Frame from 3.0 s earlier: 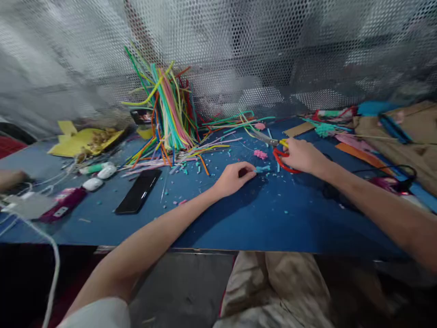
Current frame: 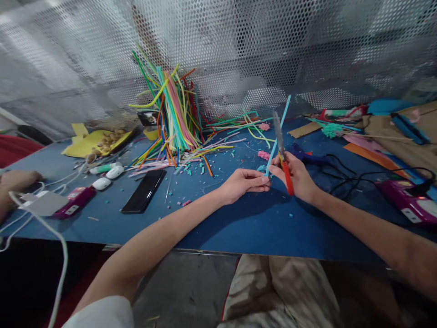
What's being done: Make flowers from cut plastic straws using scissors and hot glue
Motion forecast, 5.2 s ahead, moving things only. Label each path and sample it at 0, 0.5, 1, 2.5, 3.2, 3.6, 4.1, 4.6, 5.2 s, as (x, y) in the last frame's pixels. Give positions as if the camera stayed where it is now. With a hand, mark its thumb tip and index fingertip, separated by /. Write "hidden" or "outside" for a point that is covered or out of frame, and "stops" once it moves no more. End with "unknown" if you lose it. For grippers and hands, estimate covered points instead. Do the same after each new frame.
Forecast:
long light blue pipe cleaner: (279, 135) (247, 123) (194, 101) (290, 133) (227, 121) (219, 108) (265, 120) (316, 116) (306, 117)
left hand: (268, 180)/(269, 182) (254, 161)/(254, 164) (249, 157)/(247, 158) (269, 179)/(266, 181) (246, 153)/(247, 155) (245, 152)/(246, 153) (265, 173)/(263, 178) (270, 177)/(271, 184) (271, 179)/(272, 183)
right hand: (270, 170)/(276, 166) (272, 172)/(281, 168) (269, 175)/(279, 170) (266, 176)/(276, 170) (274, 173)/(285, 166) (272, 173)/(284, 164) (273, 166)/(280, 161) (271, 170)/(282, 165) (272, 169)/(283, 164)

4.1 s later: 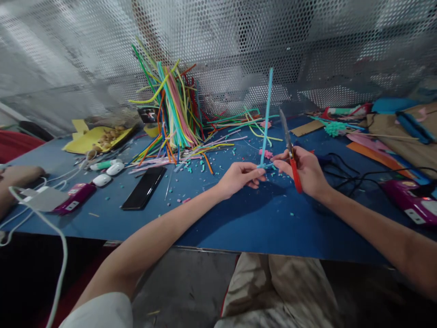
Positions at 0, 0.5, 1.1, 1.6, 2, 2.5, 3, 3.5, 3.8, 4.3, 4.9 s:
scissors with red and yellow handles: (291, 152) (289, 153) (292, 152) (289, 152) (279, 164) (279, 173) (278, 172) (312, 131) (325, 124) (331, 134) (340, 147)
long light blue pipe cleaner: (267, 117) (320, 114) (309, 114) (297, 130) (239, 96) (284, 116) (246, 148) (246, 148) (246, 148) (246, 148) (243, 145)
short light blue pipe cleaner piece: hidden hidden hidden hidden hidden hidden (253, 160) (245, 150) (247, 154) (249, 154) (251, 158)
left hand: (266, 171)/(264, 176) (271, 176)/(272, 183) (273, 178)/(273, 182) (272, 177)/(272, 179) (246, 150)/(247, 150) (257, 167)/(257, 168) (258, 166)/(257, 167) (249, 153)/(248, 157) (252, 157)/(251, 160) (251, 157)/(250, 160) (254, 162)/(253, 163)
right hand: (275, 164)/(282, 160) (272, 168)/(284, 164) (274, 167)/(285, 162) (273, 167)/(282, 163) (272, 179)/(286, 173) (273, 190)/(276, 185) (273, 187)/(284, 184) (299, 143)/(306, 146) (322, 138)/(334, 135) (323, 137)/(325, 133) (252, 165)/(252, 161)

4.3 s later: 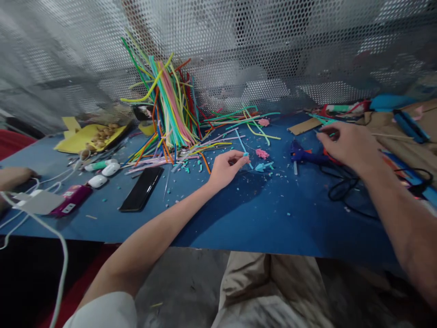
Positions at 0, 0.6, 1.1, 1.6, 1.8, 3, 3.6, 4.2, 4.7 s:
scissors with red and yellow handles: (328, 135) (336, 148) stops
long light blue pipe cleaner: (243, 148) (240, 145) (244, 110) (290, 132) (309, 138) (314, 128) (310, 131) (308, 135) (306, 135)
short light blue pipe cleaner piece: (246, 155) (248, 159) (252, 161) (255, 164) (255, 165) hidden hidden hidden hidden
left hand: (249, 159)/(247, 161) (251, 164)/(250, 163) (253, 165)/(251, 164) (255, 168)/(254, 167) (257, 170)/(254, 169) (241, 167)/(243, 166) (259, 170)/(258, 171) (259, 172)/(259, 177) (261, 173)/(261, 177)
right hand: (320, 138)/(321, 133) (249, 165)/(249, 161) (257, 149)/(254, 149) (259, 168)/(256, 165) (260, 168)/(259, 165) (264, 164)/(265, 161) stops

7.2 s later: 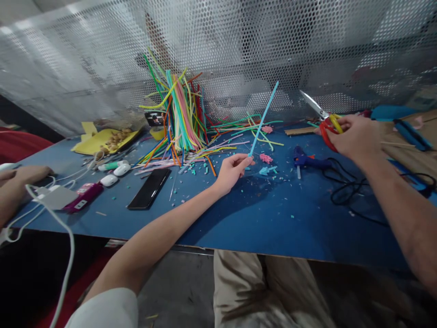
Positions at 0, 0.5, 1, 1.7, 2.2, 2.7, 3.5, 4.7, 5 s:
scissors with red and yellow handles: (326, 119) (298, 147) (286, 168) (284, 173) (282, 177) (280, 177) (280, 177) (292, 154) (326, 135)
long light blue pipe cleaner: (264, 119) (260, 112) (263, 107) (292, 114) (294, 117) (293, 132) (303, 118) (289, 159) (289, 159)
short light blue pipe cleaner piece: hidden hidden hidden hidden hidden hidden hidden (248, 154) (247, 164)
left hand: (253, 159)/(252, 161) (251, 158)/(250, 159) (251, 159)/(251, 160) (259, 168)/(258, 170) (262, 170)/(260, 172) (262, 172)/(260, 174) (262, 173)/(260, 174) (251, 158)/(250, 162) (246, 165)/(246, 165)
right hand: (320, 133)/(334, 129) (289, 161)/(300, 159) (283, 183)/(290, 176) unknown

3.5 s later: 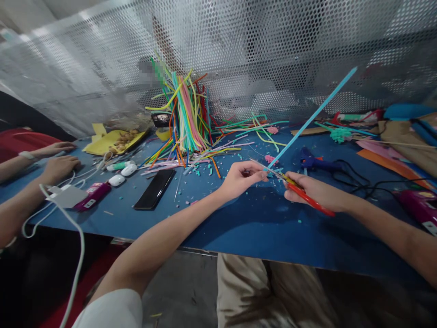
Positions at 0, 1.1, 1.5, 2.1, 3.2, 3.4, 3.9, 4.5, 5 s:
scissors with red and yellow handles: (287, 180) (300, 156) (338, 136) hidden (352, 157) stops
long light blue pipe cleaner: (311, 118) (295, 161) (295, 161) (295, 161) (290, 162) (290, 161) (296, 137) (290, 132) (290, 133)
short light blue pipe cleaner piece: hidden (254, 155) (252, 166) hidden (258, 155) (260, 157) (263, 159) (274, 174) (276, 174)
left hand: (268, 176)/(266, 176) (256, 160)/(255, 163) (251, 167)/(251, 167) (246, 162)/(247, 163) (258, 160)/(256, 163) (259, 162)/(258, 163) (262, 165)/(261, 167) (279, 180)/(276, 182) (280, 181)/(278, 184)
right hand: (284, 200)/(286, 189) (291, 172)/(302, 170) (318, 143)/(326, 147) unknown

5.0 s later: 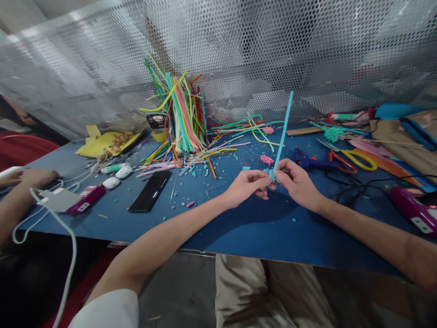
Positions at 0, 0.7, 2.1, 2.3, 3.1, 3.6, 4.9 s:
long light blue pipe cleaner: (283, 133) (279, 136) (307, 151) (307, 151) (320, 159) (265, 129) (266, 126)
left hand: (274, 180)/(273, 184) (273, 180)/(272, 185) (270, 188)/(265, 191) (269, 188)/(264, 191) (268, 183)/(268, 183) (257, 164)/(258, 166) (258, 165)/(258, 166)
right hand: (275, 173)/(278, 175) (271, 175)/(269, 177) (271, 184)/(270, 186) (270, 185)/(270, 186) (273, 179)/(272, 178) (313, 155)/(322, 147) unknown

